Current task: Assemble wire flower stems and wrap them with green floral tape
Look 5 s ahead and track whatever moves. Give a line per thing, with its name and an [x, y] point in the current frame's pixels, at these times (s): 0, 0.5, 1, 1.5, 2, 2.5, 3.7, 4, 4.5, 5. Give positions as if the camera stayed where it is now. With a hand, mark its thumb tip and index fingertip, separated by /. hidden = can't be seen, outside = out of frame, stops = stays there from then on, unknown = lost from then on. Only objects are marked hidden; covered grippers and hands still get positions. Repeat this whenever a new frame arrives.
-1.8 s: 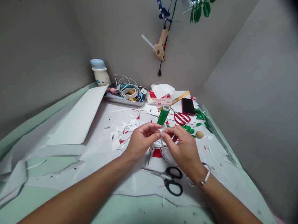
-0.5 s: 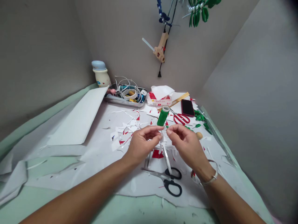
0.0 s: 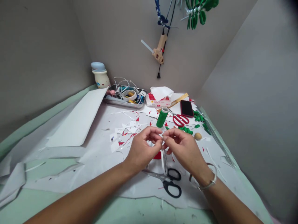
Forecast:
thin white tape roll: [164, 161] [162, 162] [162, 162] [162, 161] [161, 160] [158, 146] [168, 152] [168, 151] [166, 159] [166, 159]
left hand: [162, 140]/[162, 134] [161, 141]/[162, 136] [161, 142]/[163, 137] [160, 142]/[162, 137] [159, 141]/[161, 136] [158, 133]/[155, 129] [158, 132]/[156, 128] [156, 129]/[154, 125] [162, 136]/[162, 132] [160, 141]/[166, 136]
right hand: [165, 138]/[162, 138] [165, 140]/[163, 141] [167, 142]/[163, 141] [166, 141]/[162, 141] [165, 140]/[162, 140] [160, 144]/[160, 138] [168, 135]/[163, 132] [165, 142]/[159, 140] [167, 136]/[164, 136] [166, 139]/[162, 139]

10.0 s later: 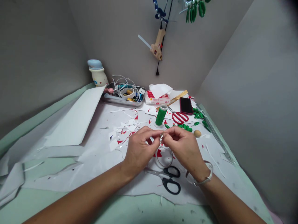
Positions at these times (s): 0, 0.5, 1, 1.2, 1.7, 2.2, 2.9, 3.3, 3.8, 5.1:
thin white tape roll: [164, 156] [164, 155] [164, 155] [164, 155] [165, 156] [164, 156] [166, 154] [168, 154] [165, 148] [166, 149]
left hand: [159, 137]/[165, 133] [159, 136]/[164, 131] [159, 137]/[164, 132] [160, 137]/[165, 133] [159, 135]/[162, 130] [161, 136]/[164, 130] [161, 134]/[161, 129] [159, 133]/[158, 127] [151, 126]/[149, 121] [152, 127]/[151, 122]
right hand: [165, 135]/[163, 137] [163, 132]/[162, 134] [163, 135]/[161, 135] [164, 136]/[162, 137] [165, 133]/[164, 135] [165, 132]/[164, 135] [162, 131]/[160, 133] [166, 130]/[164, 134] [162, 135]/[160, 139] [164, 135]/[159, 130]

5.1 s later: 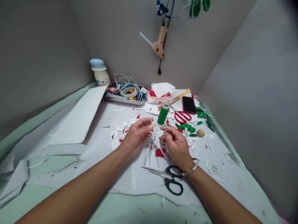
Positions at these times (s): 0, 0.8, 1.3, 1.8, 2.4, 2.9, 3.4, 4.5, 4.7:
thin white tape roll: [168, 148] [171, 148] [173, 155] [173, 156] [173, 156] stops
right hand: [166, 134]/[161, 129] [168, 138]/[168, 145] [166, 137]/[166, 143] [167, 135]/[163, 134] [168, 139]/[158, 129] [167, 139]/[157, 130] [165, 139]/[157, 132] [165, 140]/[157, 137] [164, 140]/[157, 136]

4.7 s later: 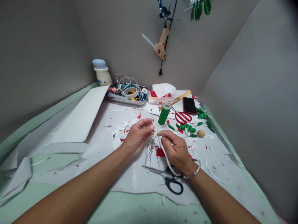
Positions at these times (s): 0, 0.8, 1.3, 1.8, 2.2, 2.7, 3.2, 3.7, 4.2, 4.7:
left hand: [155, 126]/[153, 121] [157, 128]/[155, 121] [152, 123]/[149, 124] [161, 132]/[160, 135] [161, 131]/[160, 135] [160, 130]/[158, 135] [159, 130]/[158, 134] [158, 131]/[159, 133] [157, 129]/[156, 133] [159, 129]/[158, 131]
right hand: [165, 139]/[158, 136] [159, 139]/[158, 136] [162, 136]/[162, 133] [161, 135]/[162, 135] [160, 136]/[161, 134] [157, 138]/[161, 133] [158, 138]/[160, 133] [159, 136]/[159, 134] [158, 137]/[159, 127] [171, 132]/[169, 134]

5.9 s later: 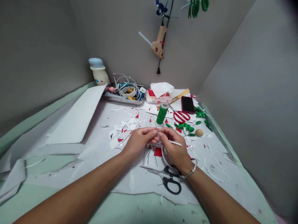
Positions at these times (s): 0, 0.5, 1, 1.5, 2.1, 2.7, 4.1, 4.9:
thin white tape roll: [171, 155] [171, 155] [167, 153] [159, 156] [158, 154] [158, 155] [158, 157] [160, 155]
left hand: [158, 132]/[160, 131] [157, 131]/[157, 132] [152, 125]/[152, 127] [148, 122]/[147, 123] [145, 119]/[144, 121] [144, 119]/[143, 121] [150, 124]/[150, 125] [157, 130]/[156, 127]
right hand: [161, 134]/[158, 132] [164, 132]/[160, 128] [161, 133]/[155, 131] [159, 137]/[155, 131] [160, 134]/[160, 140] [159, 137]/[157, 142] [156, 140]/[156, 137] [159, 136]/[159, 135]

